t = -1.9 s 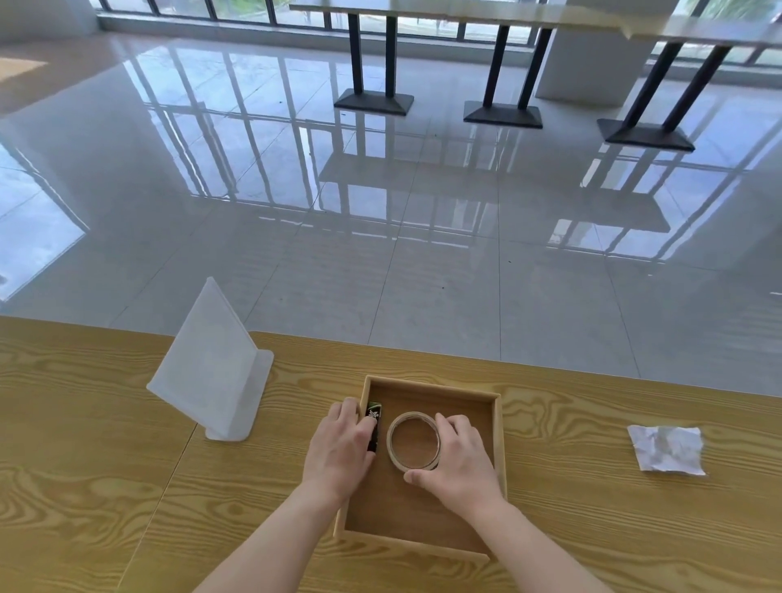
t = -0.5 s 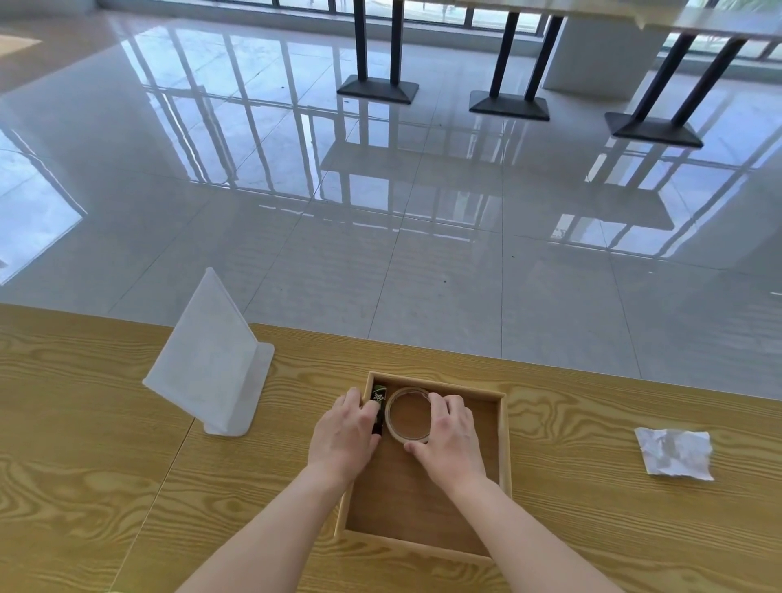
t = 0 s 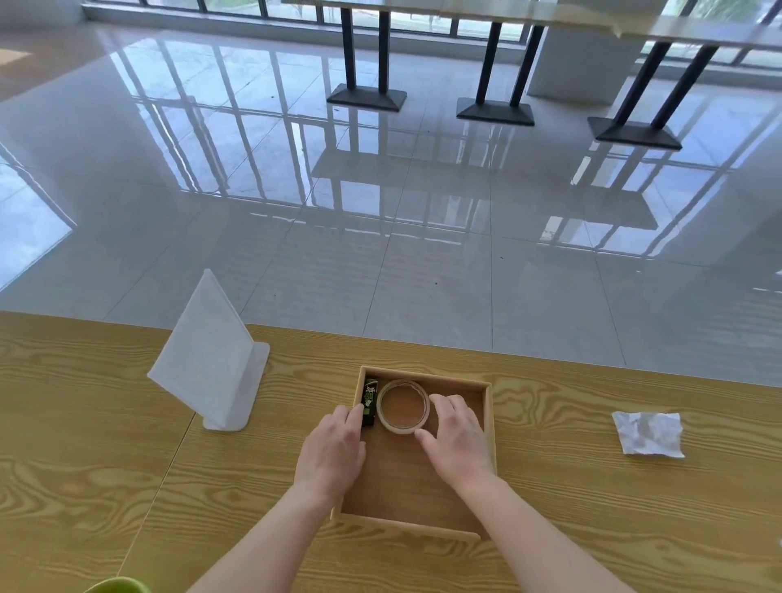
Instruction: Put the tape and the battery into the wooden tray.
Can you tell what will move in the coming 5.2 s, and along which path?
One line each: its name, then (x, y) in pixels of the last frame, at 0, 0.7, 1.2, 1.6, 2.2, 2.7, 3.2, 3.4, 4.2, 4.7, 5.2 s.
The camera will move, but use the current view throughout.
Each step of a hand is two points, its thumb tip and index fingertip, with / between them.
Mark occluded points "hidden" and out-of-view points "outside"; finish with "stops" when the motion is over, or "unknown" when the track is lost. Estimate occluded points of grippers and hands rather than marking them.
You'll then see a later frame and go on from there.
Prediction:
roll of tape: (402, 406) (402, 406) (404, 408) (387, 402) (317, 379) (295, 372) (288, 374) (288, 374) (291, 373) (294, 373) (298, 372)
black and green battery: (369, 401) (369, 401) (370, 402) (353, 398) (284, 378) (261, 371) (254, 372) (254, 372) (261, 370) stops
square wooden tray: (417, 454) (417, 454) (421, 451) (404, 444) (337, 417) (318, 410) (313, 412) (313, 412) (308, 411) stops
left hand: (359, 435)/(360, 401) (344, 453)/(351, 415) (342, 449)/(348, 413) (327, 449)/(334, 418) (262, 442)/(260, 413) (225, 421)/(218, 422) (196, 402)/(190, 407) (196, 403)/(191, 412) (192, 403)/(189, 413) (207, 413)/(191, 404) (239, 459)/(224, 442)
right hand: (417, 426)/(432, 393) (480, 465)/(495, 449) (483, 470)/(495, 449) (467, 455)/(475, 442) (395, 421)/(404, 410) (372, 417)/(386, 396) (372, 418)/(386, 397) (369, 419)/(382, 398) (364, 421)/(380, 401) (360, 421)/(384, 400) (349, 436)/(368, 400)

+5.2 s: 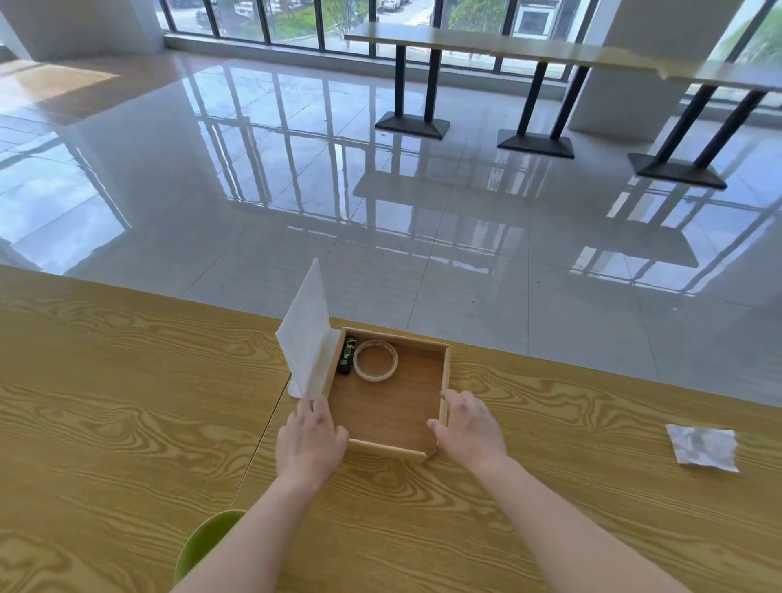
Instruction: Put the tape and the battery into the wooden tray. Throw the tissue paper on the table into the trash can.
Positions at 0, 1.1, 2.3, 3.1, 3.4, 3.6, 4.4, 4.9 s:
crumpled white tissue: (703, 447) (703, 447) (686, 437) (750, 543) outside outside outside outside
left hand: (337, 424)/(323, 409) (636, 506)/(622, 451) (718, 477)/(717, 444) (763, 562)/(768, 579) outside outside outside outside
right hand: (430, 415)/(444, 387) (717, 541)/(734, 514) outside outside outside outside outside outside

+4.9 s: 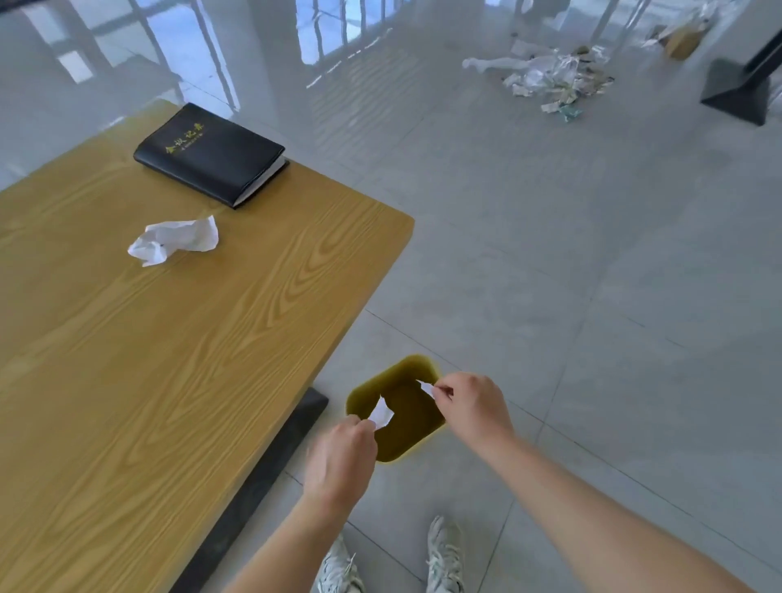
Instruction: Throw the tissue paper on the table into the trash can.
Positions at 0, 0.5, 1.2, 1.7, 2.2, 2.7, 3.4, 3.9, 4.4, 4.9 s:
crumpled white tissue: (428, 389) (414, 404) (404, 409) stops
left hand: (380, 426)/(381, 425) (372, 412)/(378, 420) (388, 409)/(389, 414) (393, 402)/(391, 396) (429, 390)/(417, 368) (389, 378)/(365, 339) (184, 312)/(169, 289) (143, 257)/(142, 239) (149, 275)/(150, 280) (142, 254)/(143, 266)
right hand: (441, 388)/(454, 407) (425, 389)/(424, 399) (425, 395)/(421, 391) (426, 388)/(423, 378) (446, 361)/(442, 341) (442, 312)/(427, 282) (297, 259)/(287, 230) (207, 226)/(208, 208) (207, 225)/(210, 225) (227, 206)/(222, 210)

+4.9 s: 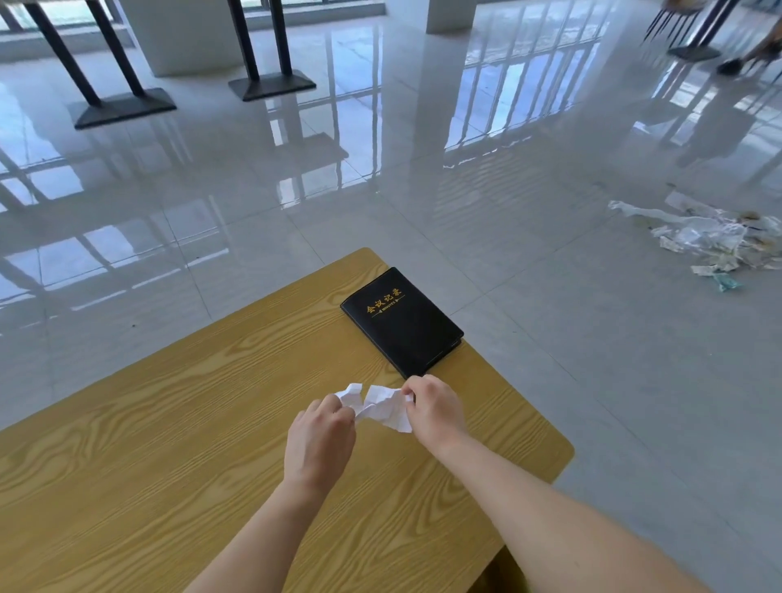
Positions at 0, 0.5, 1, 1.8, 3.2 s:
crumpled white tissue: (351, 400) (385, 423) (479, 483) outside outside
crumpled white tissue: (389, 407) (449, 429) (537, 500) outside outside
left hand: (340, 427)/(339, 443) (381, 442)/(371, 455) (475, 512)/(468, 530) outside outside
right hand: (413, 393)/(406, 392) (485, 420)/(472, 409) (589, 508)/(569, 486) outside outside

